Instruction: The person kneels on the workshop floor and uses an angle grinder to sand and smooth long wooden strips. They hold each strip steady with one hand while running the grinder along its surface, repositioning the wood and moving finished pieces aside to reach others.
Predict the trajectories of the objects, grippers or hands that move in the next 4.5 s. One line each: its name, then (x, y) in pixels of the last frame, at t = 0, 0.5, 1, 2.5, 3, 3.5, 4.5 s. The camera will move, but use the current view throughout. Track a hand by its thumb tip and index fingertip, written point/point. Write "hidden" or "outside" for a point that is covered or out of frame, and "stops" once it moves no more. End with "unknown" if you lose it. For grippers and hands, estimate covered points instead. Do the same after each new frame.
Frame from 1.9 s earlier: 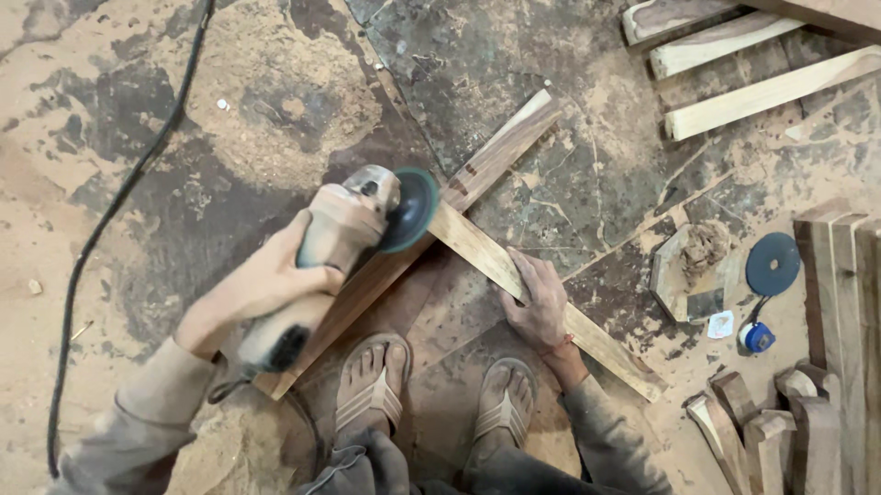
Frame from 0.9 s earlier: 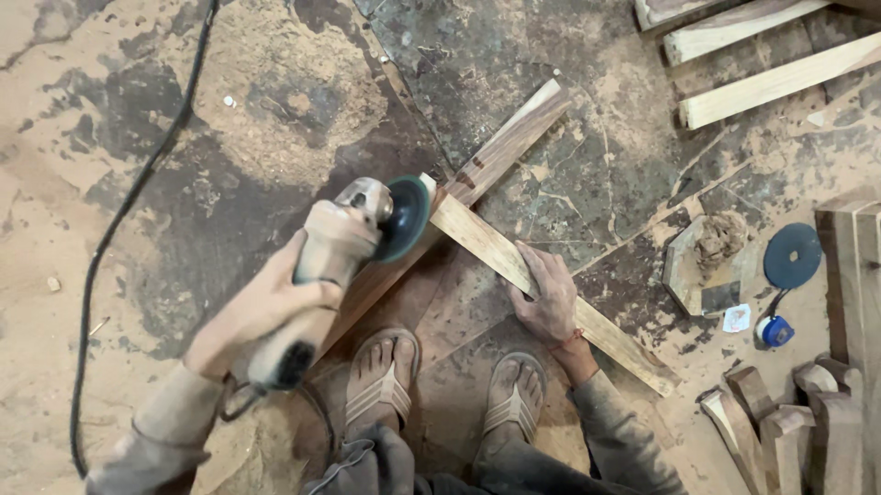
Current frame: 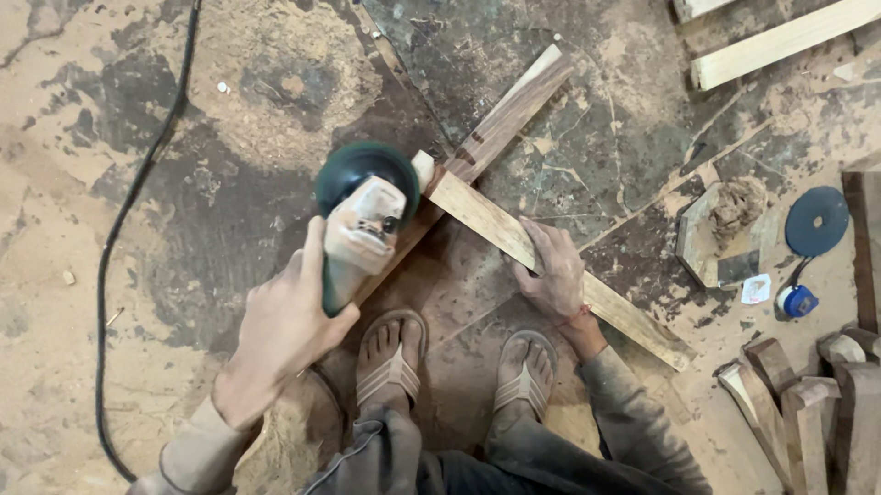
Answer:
angle grinder: (352, 254) (320, 231) (286, 260) (318, 296) (377, 318) (319, 307) (367, 306)
pale wooden strip with curved end: (548, 264) (548, 261) (557, 240) (561, 268) (576, 280) (581, 284) (593, 295)
left hand: (352, 307)/(310, 214) (335, 273)/(271, 188) (305, 283)/(268, 223) (327, 330)/(327, 255) (373, 370)/(342, 265) (314, 326)/(340, 285) (378, 352)/(334, 264)
right hand: (511, 256)/(521, 212) (515, 252)/(524, 204) (527, 231)/(532, 206) (548, 263)/(552, 246) (534, 265)/(543, 250) (553, 274)/(558, 260) (537, 268)/(544, 258)

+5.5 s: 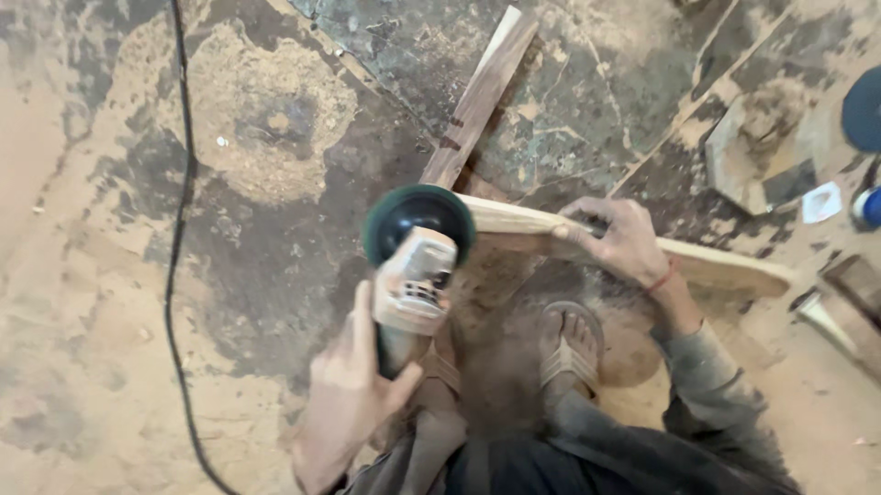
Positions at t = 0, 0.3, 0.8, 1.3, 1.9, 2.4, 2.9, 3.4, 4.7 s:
angle grinder: (407, 313) (317, 312) (356, 321) (355, 316) (381, 315) (364, 309) (365, 294) (383, 286) (293, 308)
pale wooden strip with curved end: (606, 242) (634, 248) (644, 238) (629, 241) (616, 233) (624, 241) (617, 244) (623, 244) (506, 208)
left hand: (410, 364)/(350, 278) (342, 345)/(310, 290) (341, 338)/(388, 303) (338, 329)/(387, 293) (390, 372)/(363, 272) (363, 335)/(380, 272) (361, 321)/(392, 270) (398, 331)/(366, 245) (313, 333)/(288, 291)
right hand: (556, 230)/(562, 217) (622, 234)/(618, 230) (632, 232)/(631, 231) (613, 223)/(612, 227) (591, 218)/(590, 217) (609, 235)/(611, 233) (600, 236)/(601, 232) (597, 232)/(596, 232) (481, 194)/(485, 197)

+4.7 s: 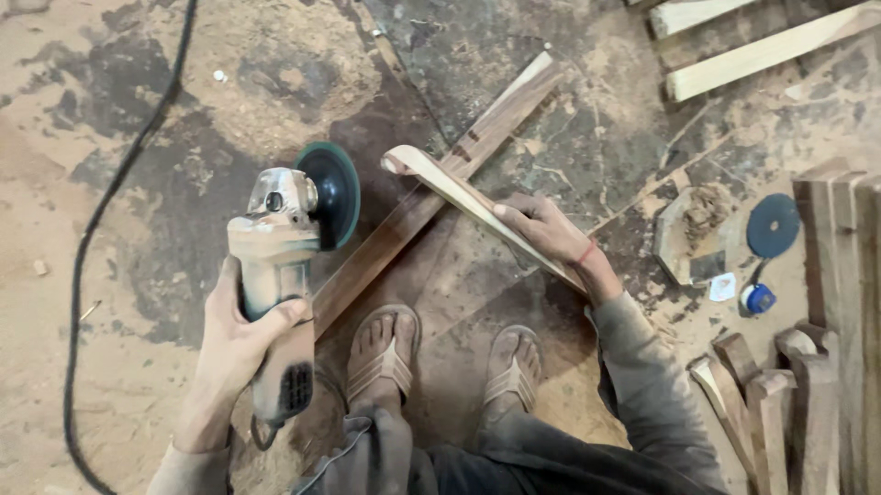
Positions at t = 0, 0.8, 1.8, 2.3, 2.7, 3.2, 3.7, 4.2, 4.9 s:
angle grinder: (278, 272) (295, 215) (366, 212) (318, 216) (365, 242) (282, 257) (338, 244) (380, 213) (358, 214)
pale wooden strip with curved end: (507, 227) (526, 222) (548, 232) (543, 231) (549, 237) (550, 249) (552, 253) stops
left hand: (297, 303)/(274, 254) (293, 222)/(318, 202) (360, 259)/(327, 169) (318, 233)/(331, 213) (366, 284)/(332, 204) (315, 300)/(243, 228) (352, 287)/(296, 206) (379, 263)/(346, 170) (367, 263)/(319, 173)
right hand: (490, 208)/(486, 212) (495, 192)/(496, 183) (504, 199)/(506, 189) (504, 200)/(506, 191) (505, 204)/(507, 193) (556, 274)/(577, 233) stops

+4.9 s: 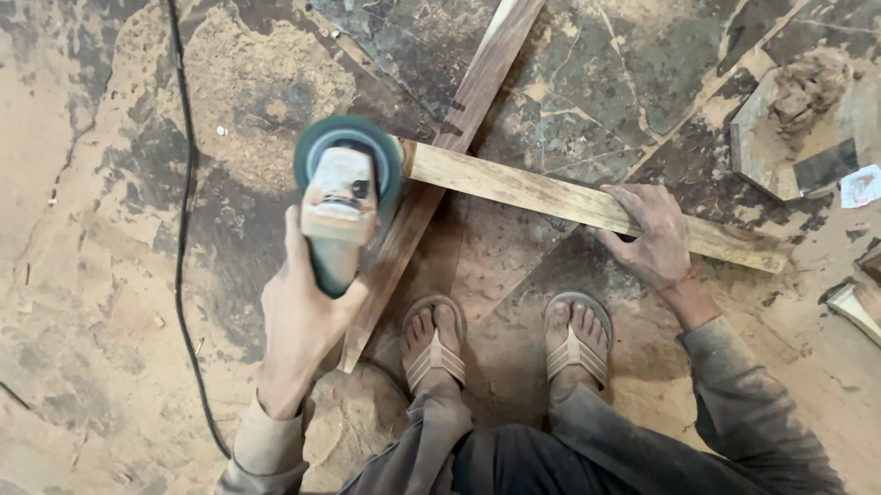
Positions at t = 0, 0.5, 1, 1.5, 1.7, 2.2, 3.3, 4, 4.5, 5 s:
angle grinder: (337, 231) (350, 223) (309, 254) (292, 260) (292, 269) (271, 284) (264, 295) (307, 286) (500, 279) (599, 273)
pale wooden strip with curved end: (585, 206) (586, 207) (580, 206) (626, 239) (620, 236) (606, 241) (749, 111) (438, 170) (449, 180) (481, 185)
left hand: (360, 275)/(287, 204) (363, 275)/(296, 201) (335, 276)/(297, 227) (326, 287)/(253, 234) (327, 296)/(251, 246) (312, 309)/(235, 268) (310, 325)/(246, 291) (353, 331)/(279, 273) (506, 329)/(473, 246) (579, 326)/(579, 235)
right hand: (594, 228)/(603, 185) (593, 227)/(604, 183) (591, 228)/(601, 185) (624, 268)/(621, 205) (624, 262)/(610, 209) (612, 269)/(604, 220) (806, 94)/(818, 74) (613, 270)/(612, 256) (669, 253)/(671, 240) (687, 257)/(687, 239)

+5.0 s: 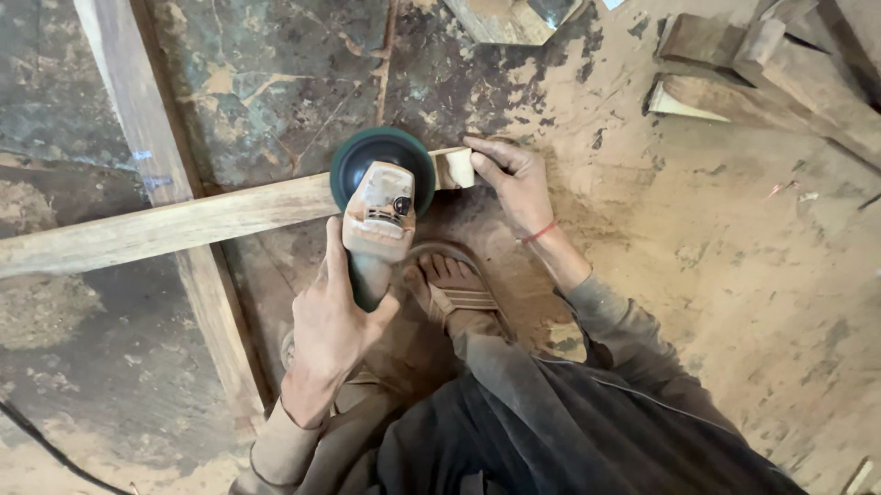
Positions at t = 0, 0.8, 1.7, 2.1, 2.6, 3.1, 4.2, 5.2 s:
angle grinder: (376, 237) (393, 221) (166, 297) (145, 330) (353, 282) (377, 234) (354, 264) (313, 265)
pale wooden strip with curved end: (207, 220) (220, 210) (218, 212) (208, 218) (201, 227) (234, 212) (217, 216) (240, 193)
left hand: (391, 296)/(325, 216) (405, 281)/(344, 198) (222, 328)/(113, 300) (209, 356)/(101, 340) (366, 338)/(296, 270) (383, 298)/(328, 213) (368, 323)/(299, 251) (337, 321)/(253, 269)

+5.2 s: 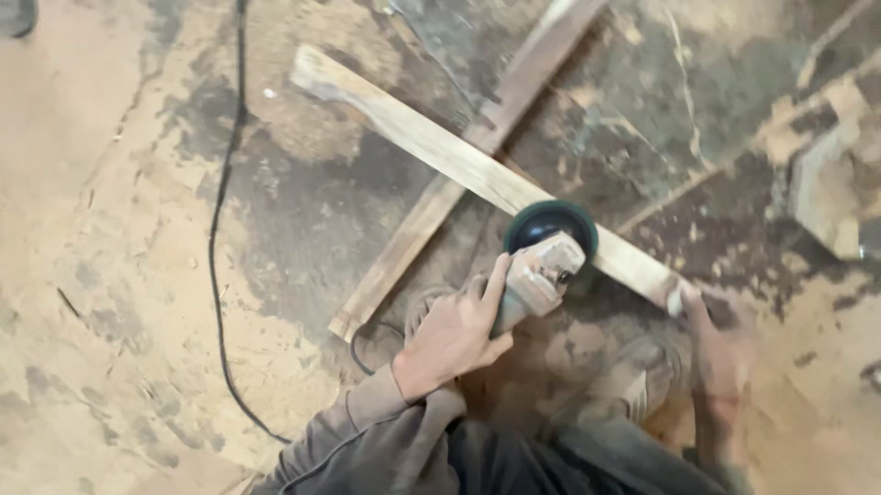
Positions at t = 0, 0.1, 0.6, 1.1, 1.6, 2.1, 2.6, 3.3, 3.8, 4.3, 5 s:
angle grinder: (531, 283) (491, 262) (286, 144) (331, 140) (330, 137) (485, 225) (380, 140) (317, 124) (345, 156) (528, 279) (475, 241)
pale wooden strip with curved end: (489, 179) (490, 173) (497, 169) (497, 166) (486, 173) (473, 167) (497, 168) (496, 165) (447, 165) (460, 184) (473, 170)
left hand: (505, 336)/(492, 250) (484, 316)/(450, 232) (316, 185)/(239, 135) (353, 190)/(280, 139) (361, 178)/(289, 128) (483, 282)/(440, 204) (395, 197)/(327, 130) (340, 167)/(264, 122) (380, 202)/(318, 155) (515, 333)/(496, 244) (465, 293)/(430, 211)
right hand: (690, 290)/(693, 282) (690, 287)/(693, 276) (681, 274)/(684, 265) (679, 269)/(681, 263) (678, 279)/(681, 270) (677, 281)/(680, 271) (679, 270)/(680, 263) (672, 268)/(673, 263) (669, 291)/(669, 285) (667, 302)/(671, 293) (673, 282)/(676, 273)

